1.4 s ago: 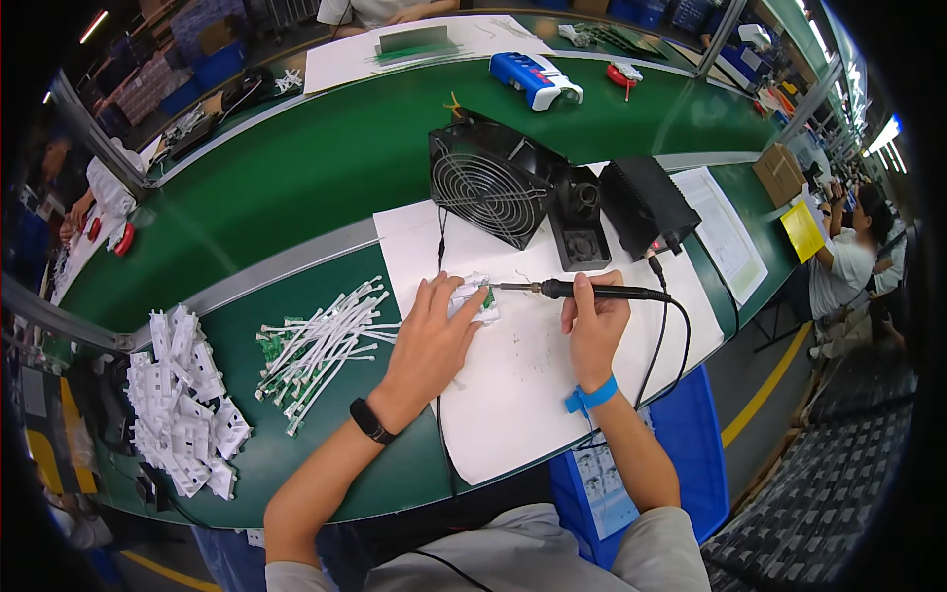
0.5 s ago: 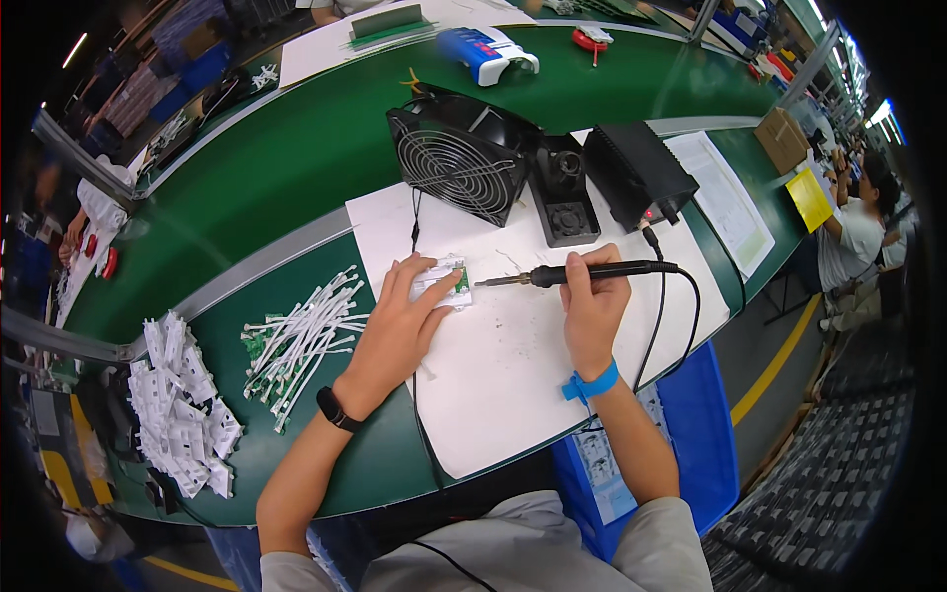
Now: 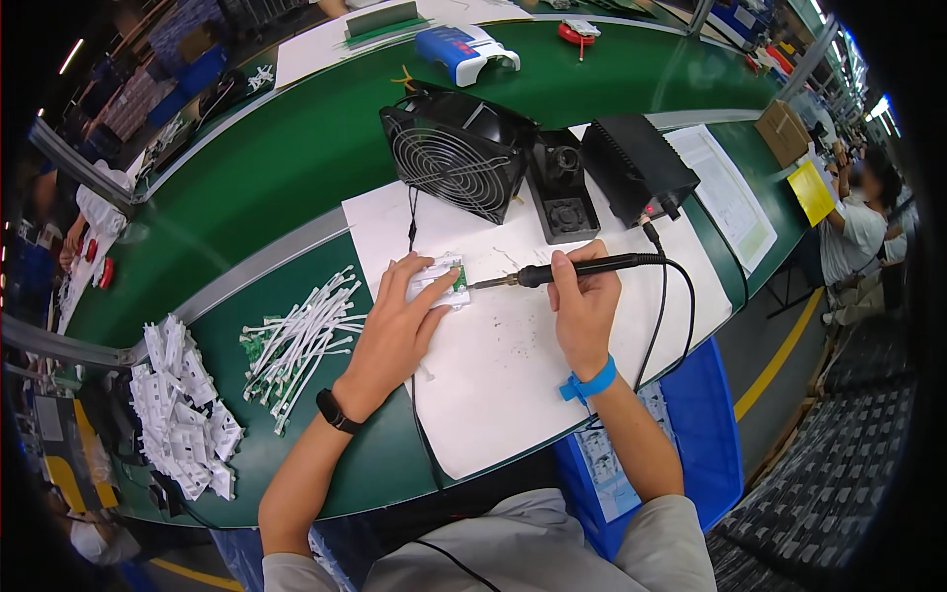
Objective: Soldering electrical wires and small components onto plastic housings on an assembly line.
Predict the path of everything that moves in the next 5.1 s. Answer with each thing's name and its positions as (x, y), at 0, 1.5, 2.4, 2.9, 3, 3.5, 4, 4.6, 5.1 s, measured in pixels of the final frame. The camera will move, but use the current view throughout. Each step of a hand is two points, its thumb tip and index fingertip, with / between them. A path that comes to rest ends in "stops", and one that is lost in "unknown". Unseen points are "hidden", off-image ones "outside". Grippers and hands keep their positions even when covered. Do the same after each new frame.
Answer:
black soldering iron: (559, 272) (584, 254) (576, 254) (566, 266) (561, 269) (544, 278) (567, 277) (625, 269) (586, 277)
white plastic housing: (442, 284) (441, 263) (476, 282) (479, 276) (479, 279) (476, 284) stops
left hand: (443, 310)/(454, 274) (447, 301)/(446, 255) (486, 327)/(470, 294) (502, 335)/(474, 297) (505, 340)/(471, 299) (498, 338)/(470, 299) (492, 340)/(464, 294) (482, 336)/(445, 271) (499, 345)/(488, 288)
right hand: (554, 250)/(562, 267) (594, 239)/(597, 251) (596, 248)/(597, 236) (589, 252)/(591, 260) (584, 257)/(587, 264) (552, 274)/(560, 269) (574, 269)/(582, 268) (631, 253)/(629, 260) (585, 268)/(596, 270)

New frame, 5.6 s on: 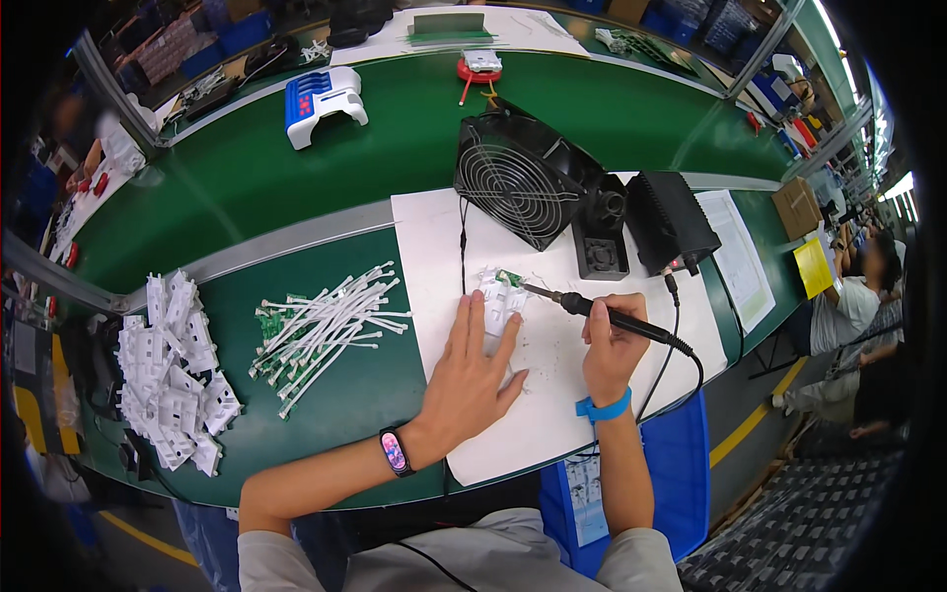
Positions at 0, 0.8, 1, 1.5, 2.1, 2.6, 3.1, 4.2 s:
black soldering iron: (598, 311) (627, 315) (679, 285) (632, 215) (622, 211) stops
white plastic housing: (500, 299) (500, 300) (502, 298) (498, 303) (503, 322) (415, 359) (196, 234) (114, 295)
left hand: (518, 373)/(514, 316) (521, 374)/(512, 319) (521, 374)/(513, 317) (521, 372)/(513, 316) (519, 356)/(496, 315) (451, 371)/(434, 324) (307, 204)/(259, 179) (193, 287)/(186, 267)
right hand: (592, 304)/(598, 306) (634, 308)/(640, 310) (672, 277)/(680, 283) (623, 202)/(631, 208) (608, 235)/(622, 219) (595, 299)/(591, 292) (555, 318)/(558, 312) (318, 310)/(320, 308)

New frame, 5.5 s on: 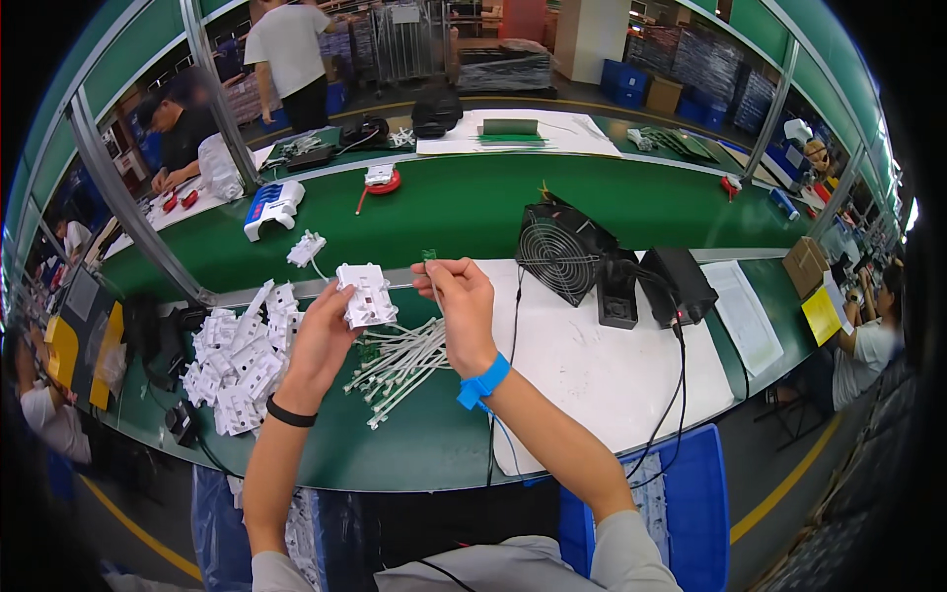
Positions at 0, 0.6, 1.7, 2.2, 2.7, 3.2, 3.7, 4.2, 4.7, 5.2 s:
white plastic housing: (365, 295) (400, 292) (384, 293) (395, 298) (406, 305) (398, 317) (402, 303) (449, 320) (474, 323) (473, 326)
small green circuit board with white wire: (431, 266) (432, 262) (412, 281) (420, 283) (429, 288) (411, 301) (399, 296) (460, 301) (490, 306) (491, 310)
left hand: (346, 286)/(360, 276) (385, 286)/(394, 271) (382, 301)/(369, 279) (401, 312)/(383, 282) (409, 318)/(399, 280) (410, 313)/(404, 300) (402, 300)/(395, 290) (456, 308)/(441, 277) (484, 313)/(476, 282) (484, 319)/(480, 286)
right hand: (431, 261)/(429, 264) (428, 268)/(433, 252) (407, 287)/(413, 275) (412, 286)/(418, 275) (430, 290)/(428, 283) (418, 301)/(416, 295) (405, 330)/(408, 330) (477, 301)/(482, 284) (490, 320)/(489, 312) (488, 325)/(490, 314)

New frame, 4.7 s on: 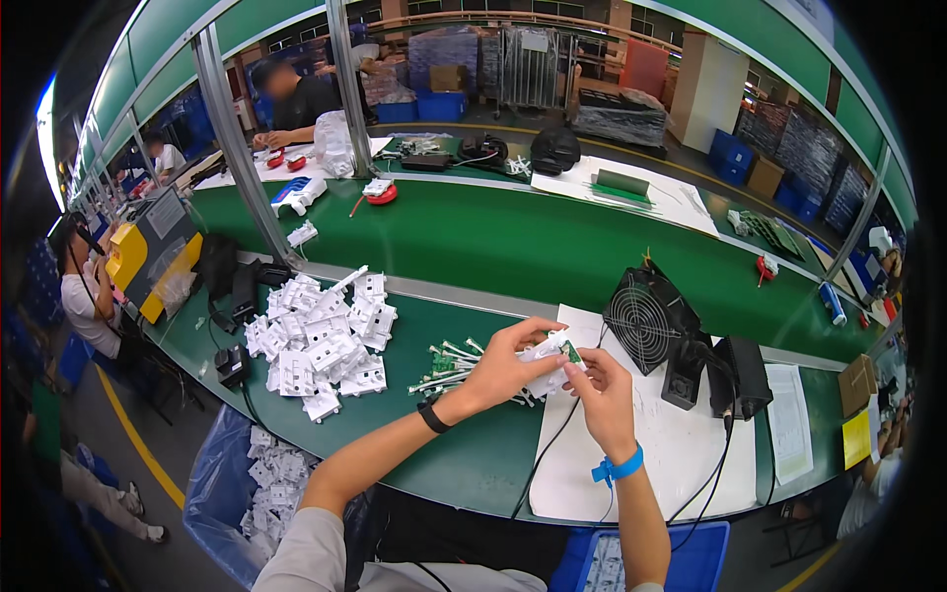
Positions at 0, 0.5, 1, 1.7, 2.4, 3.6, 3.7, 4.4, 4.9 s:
black soldering iron: (707, 354) (707, 354) (707, 354) (707, 354) (707, 354) (706, 366) (706, 367) (714, 370) (720, 429)
white plastic housing: (550, 364) (549, 366) (544, 358) (506, 351) (601, 424) (593, 422) (593, 420) (592, 419) (598, 413)
small green circuit board with white wire: (570, 352) (569, 356) (546, 348) (515, 337) hidden (607, 415) stops
left hand: (562, 358)/(563, 326) (561, 363)/(566, 331) (552, 364)/(552, 334) (506, 360)/(504, 324) (583, 444)/(598, 406) (578, 444)/(601, 418) (577, 443)/(600, 418) stops
right hand: (567, 365)/(566, 357) (563, 369)/(567, 360) (560, 351)/(558, 358) (523, 343)/(523, 344) (612, 410)/(610, 415) (695, 350)/(704, 358) (696, 351)/(703, 357) (706, 352)/(708, 358) (720, 410)/(720, 415)

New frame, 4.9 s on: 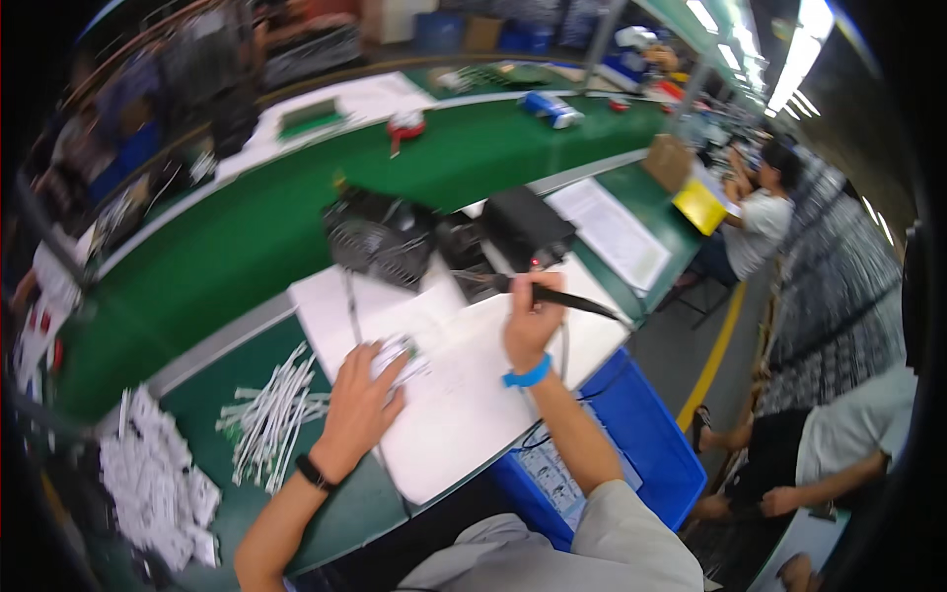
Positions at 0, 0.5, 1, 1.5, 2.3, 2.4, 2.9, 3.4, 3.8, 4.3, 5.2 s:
black soldering iron: (530, 290) (490, 323) (485, 322) (485, 312) (488, 325) (486, 324) (481, 328) (507, 323) (514, 306) (491, 311) (464, 333)
small green circuit board with white wire: (409, 350) (413, 349) (414, 352) (414, 352) (404, 355) (404, 353) (404, 354) (407, 351) (410, 326) stops
left hand: (397, 391)/(402, 356) (398, 392)/(405, 357) (401, 393)/(405, 357) (399, 392)/(405, 350) (379, 391)/(401, 350) (378, 392)/(400, 351) (378, 390)/(402, 349) (386, 386)/(403, 348) (402, 370)/(403, 339) (408, 370)/(395, 346) (415, 382)/(404, 357)
right hand: (515, 275)/(519, 279) (483, 313)/(491, 319) (479, 312)/(485, 316) (481, 301)/(485, 312) (474, 319)/(483, 327) (471, 320)/(480, 327) (468, 322)/(478, 330) (504, 312)/(505, 319) (509, 299)/(508, 300) (487, 307)/(487, 300) (452, 333)/(456, 325)

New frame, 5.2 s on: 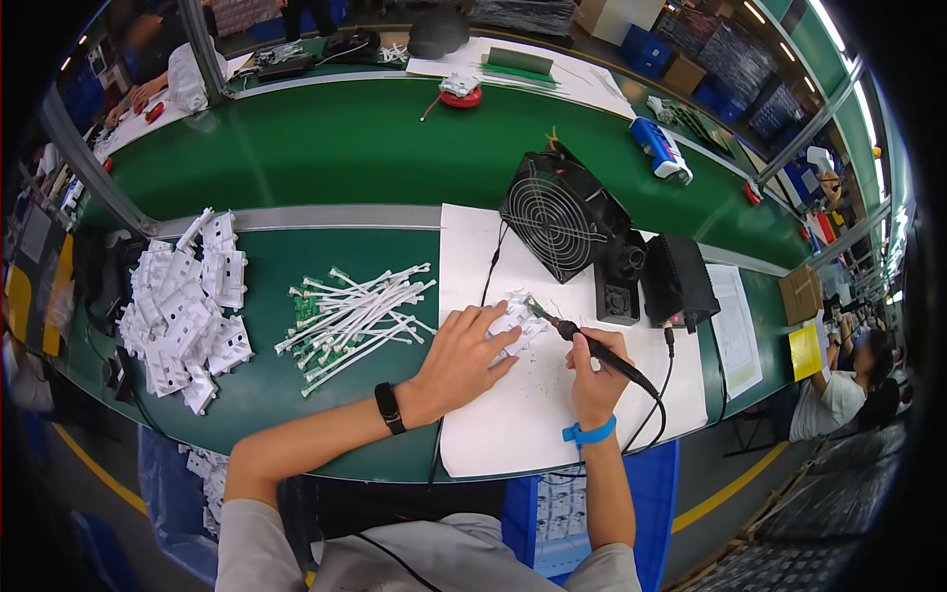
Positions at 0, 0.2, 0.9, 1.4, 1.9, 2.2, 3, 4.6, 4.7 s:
black soldering iron: (589, 343) (588, 342) (608, 355) (600, 351) (610, 358) (689, 344) (646, 262) stops
white plastic housing: (516, 324) (515, 323) (517, 320) (514, 321) (520, 324) (524, 327) (514, 327) (292, 135) (292, 135)
small green circuit board with white wire: (533, 308) (532, 306) (535, 308) (533, 307) (537, 309) (538, 310) (529, 311) (294, 150) (294, 150)
left hand: (512, 360)/(515, 331) (512, 360)/(516, 331) (509, 360)/(516, 331) (511, 360)/(517, 331) (509, 358)/(515, 331) (507, 356)/(513, 330) (518, 356)/(520, 329) (241, 275)/(240, 252) (239, 274)/(240, 250)
right hand: (573, 336)/(580, 331) (573, 334)/(578, 333) (607, 343)/(612, 351) (598, 338)/(601, 348) (604, 339)/(606, 348) (681, 323)/(677, 326) (637, 255)/(640, 254) (350, 270)/(359, 260) (349, 270)/(359, 262)

